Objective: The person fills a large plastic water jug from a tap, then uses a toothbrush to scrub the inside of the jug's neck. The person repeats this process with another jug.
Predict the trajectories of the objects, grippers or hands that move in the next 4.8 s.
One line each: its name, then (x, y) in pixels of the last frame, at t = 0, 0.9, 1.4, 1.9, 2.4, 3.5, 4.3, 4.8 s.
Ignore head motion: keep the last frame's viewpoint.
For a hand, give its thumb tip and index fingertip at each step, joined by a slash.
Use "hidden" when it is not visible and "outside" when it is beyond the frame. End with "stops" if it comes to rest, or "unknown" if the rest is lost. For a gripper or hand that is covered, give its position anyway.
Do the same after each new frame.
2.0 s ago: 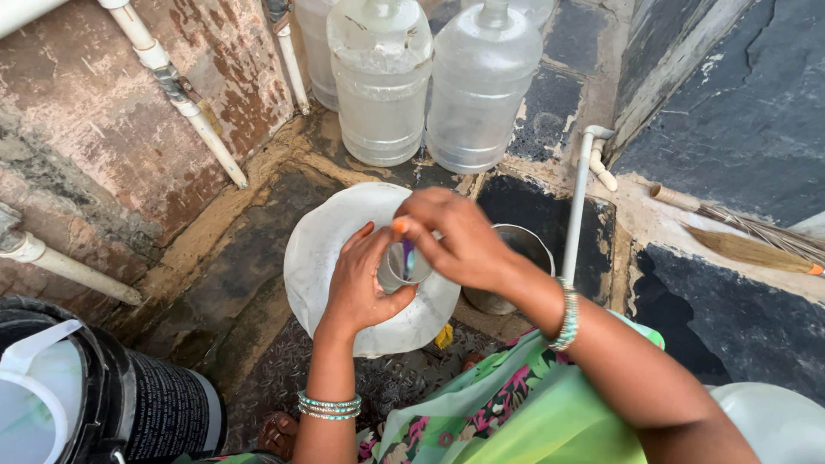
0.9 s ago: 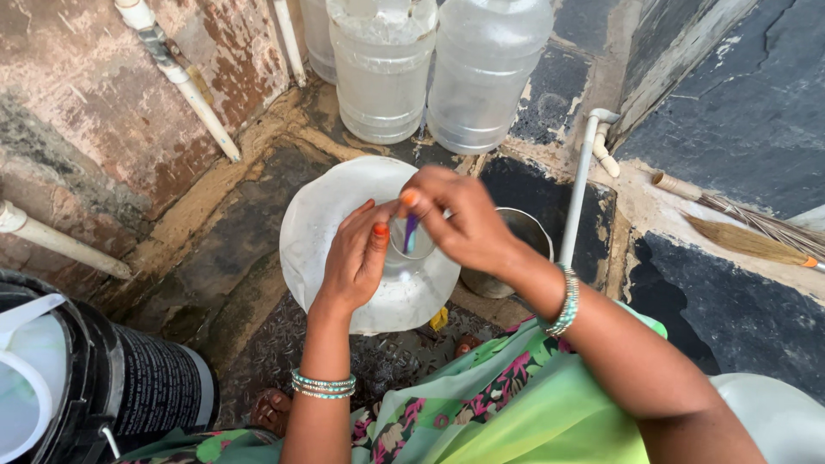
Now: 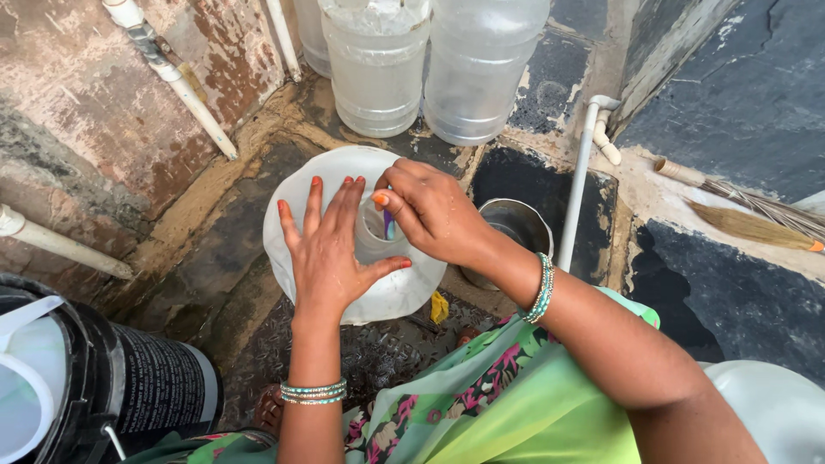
purple and teal toothbrush: (388, 220) (391, 222) (389, 228) (402, 228) (411, 224) (400, 225) (388, 228) (413, 213)
large translucent plastic water jug: (356, 235) (358, 232) (364, 234) (370, 239) (374, 238) (363, 239) (370, 239) (372, 238)
left hand: (412, 266)/(358, 180) (370, 264)/(359, 195) (416, 289)/(355, 182) (402, 310)/(363, 192) (402, 307)/(375, 198) (400, 265)/(380, 206) (418, 263)/(389, 198) (420, 258)/(396, 200)
right hand: (381, 199)/(386, 197) (384, 195)/(392, 199) (382, 204)/(389, 205) (405, 191)/(408, 199) (416, 191)/(426, 204) (411, 193)/(415, 204) (391, 216)/(389, 210) (416, 178)/(417, 187)

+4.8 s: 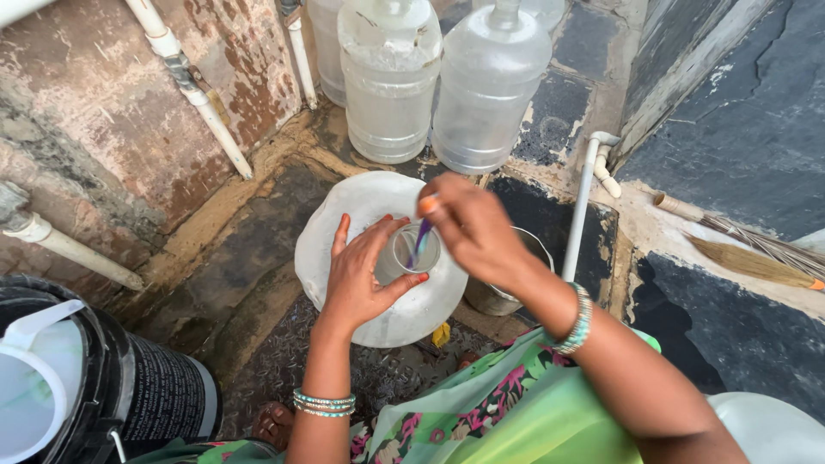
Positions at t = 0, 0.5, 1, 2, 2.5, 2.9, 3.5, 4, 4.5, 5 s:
purple and teal toothbrush: (423, 235) (418, 239) (417, 244) (413, 248) (411, 250) (395, 262) (398, 240) (403, 246) stops
large translucent plastic water jug: (382, 258) (379, 257) (379, 258) (383, 259) (375, 257) (370, 271) stops
left hand: (427, 279)/(406, 223) (423, 276)/(400, 221) (425, 275)/(399, 219) (427, 277)/(408, 223) (422, 274)/(388, 216) (400, 292)/(390, 230) (402, 280)/(396, 228) (407, 277)/(401, 226) stops
right hand: (427, 203)/(427, 211) (419, 211)/(423, 214) (411, 218)/(413, 216) (398, 236)/(404, 232) (413, 226)/(418, 224) (388, 239)/(388, 237) (402, 229)/(399, 227) (397, 250)/(397, 240) (400, 272)/(392, 254) (396, 265)/(394, 250)

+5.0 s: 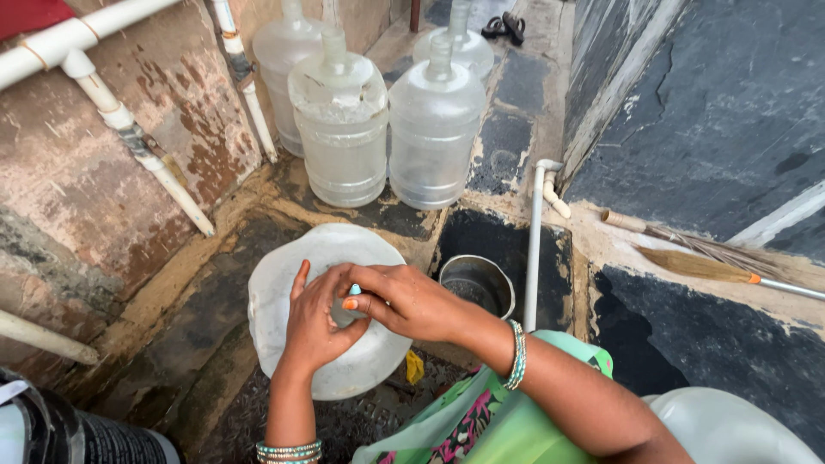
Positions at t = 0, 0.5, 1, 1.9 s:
purple and teal toothbrush: (353, 293) (362, 276) (384, 287) (406, 257)
left hand: (370, 316)/(358, 271) (370, 321)/(357, 270) (384, 323)/(375, 272) (389, 306)/(366, 268)
right hand: (347, 308)/(345, 293) (360, 274)/(362, 264) (383, 285)/(384, 277) (435, 210)/(425, 223)

